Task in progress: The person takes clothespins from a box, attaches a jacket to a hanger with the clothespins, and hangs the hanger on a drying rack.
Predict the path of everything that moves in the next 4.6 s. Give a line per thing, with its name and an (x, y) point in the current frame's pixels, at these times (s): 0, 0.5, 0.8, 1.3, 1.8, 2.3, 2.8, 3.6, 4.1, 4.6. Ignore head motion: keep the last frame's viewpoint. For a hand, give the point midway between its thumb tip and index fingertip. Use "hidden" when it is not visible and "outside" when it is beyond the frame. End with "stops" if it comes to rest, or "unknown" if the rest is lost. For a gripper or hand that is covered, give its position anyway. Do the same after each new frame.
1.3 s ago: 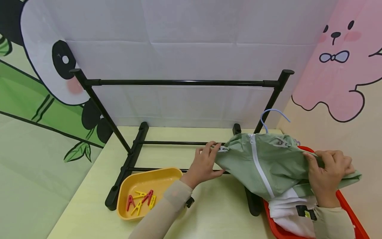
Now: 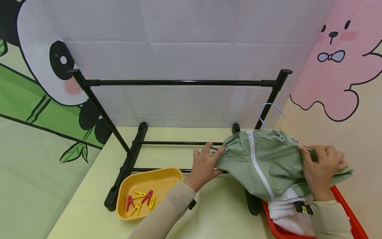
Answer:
green zippered jacket on blue hanger: (273, 161) (272, 162) (271, 163) (271, 164) (269, 163) (267, 161) (266, 161) (264, 161) (263, 160) (260, 160)
left hand: (219, 158) (219, 161) (220, 162) (220, 162) (219, 164) (217, 164) (216, 164) (214, 164) stops
right hand: (299, 149) (294, 148) (293, 147) (291, 147) (291, 148) (299, 152) (297, 161) (285, 177) (276, 184) (270, 188)

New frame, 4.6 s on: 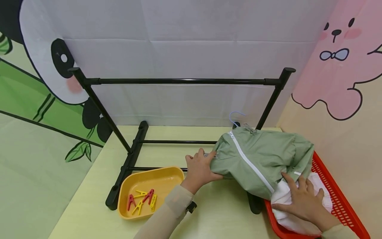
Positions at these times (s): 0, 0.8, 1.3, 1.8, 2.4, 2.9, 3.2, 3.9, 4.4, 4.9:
green zippered jacket on blue hanger: (262, 159) (258, 159) (255, 162) (255, 164) (255, 167) (256, 167) (255, 167) (256, 166) (255, 162) (255, 157)
white garment: (292, 215) (292, 215) (301, 205) (301, 202) (300, 202) (300, 202) (299, 203) (299, 206) stops
right hand: (271, 187) (269, 191) (268, 193) (268, 194) (269, 193) (269, 191) (270, 188) (272, 184) (274, 179) (275, 172)

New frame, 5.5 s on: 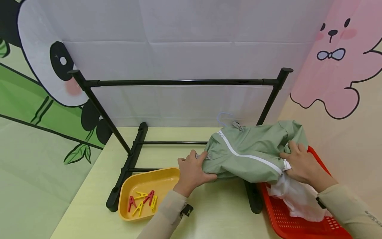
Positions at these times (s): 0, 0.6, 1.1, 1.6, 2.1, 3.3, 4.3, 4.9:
green zippered jacket on blue hanger: (252, 151) (249, 147) (245, 143) (239, 141) (234, 140) (212, 139) (197, 136) (189, 136)
white garment: (298, 195) (294, 187) (289, 180) (284, 175) (279, 171) (252, 164) (237, 161) (229, 159)
left hand: (206, 164) (202, 161) (198, 160) (193, 159) (189, 159) (171, 158) (158, 156) (152, 156)
right hand: (277, 162) (278, 153) (275, 146) (269, 141) (264, 136) (240, 127) (222, 123) (214, 124)

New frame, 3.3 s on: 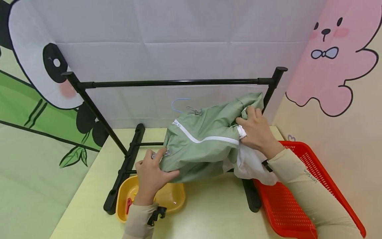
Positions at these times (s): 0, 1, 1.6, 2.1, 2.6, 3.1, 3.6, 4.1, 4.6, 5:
green zippered jacket on blue hanger: (209, 139) (193, 136) (185, 136) (180, 138) (173, 140) (167, 143) (162, 145) (158, 146) (152, 147) (146, 145)
white garment: (249, 163) (234, 160) (227, 159) (221, 159) (215, 162) (208, 165) (205, 169) (202, 171) (198, 172) (193, 170)
left hand: (168, 159) (155, 157) (149, 158) (144, 159) (140, 161) (135, 162) (132, 164) (128, 165) (125, 165) (120, 165)
right hand: (236, 126) (218, 123) (211, 124) (203, 125) (196, 129) (190, 133) (186, 137) (181, 142) (173, 145) (167, 144)

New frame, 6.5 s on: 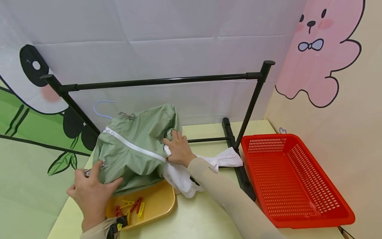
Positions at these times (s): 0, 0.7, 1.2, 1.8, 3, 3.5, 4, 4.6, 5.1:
green zippered jacket on blue hanger: (137, 149) (143, 149) (147, 150) (150, 150) (154, 151) stops
white garment: (187, 176) (192, 177) (194, 177) (196, 177) stops
left hand: (109, 168) (112, 169) (115, 170) (118, 170) (121, 168) (123, 168) (125, 170) (128, 171) (132, 171)
right hand: (163, 148) (175, 148) (179, 149) (184, 152) (193, 149) (196, 142) (192, 135) (184, 133) (180, 137)

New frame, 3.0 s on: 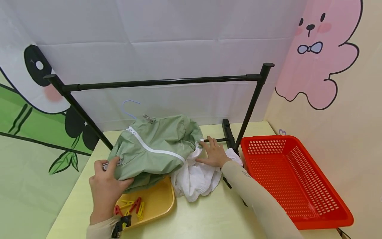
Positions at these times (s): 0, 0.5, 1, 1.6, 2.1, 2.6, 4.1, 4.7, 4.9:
green zippered jacket on blue hanger: (155, 151) (155, 152) (154, 153) (155, 153) (156, 153) (158, 153) (162, 153) stops
left hand: (121, 167) (123, 168) (125, 170) (129, 170) (132, 170) (134, 170) (137, 165) stops
right hand: (193, 150) (196, 143) (192, 136) (184, 134) (180, 137) (181, 138) (185, 140) stops

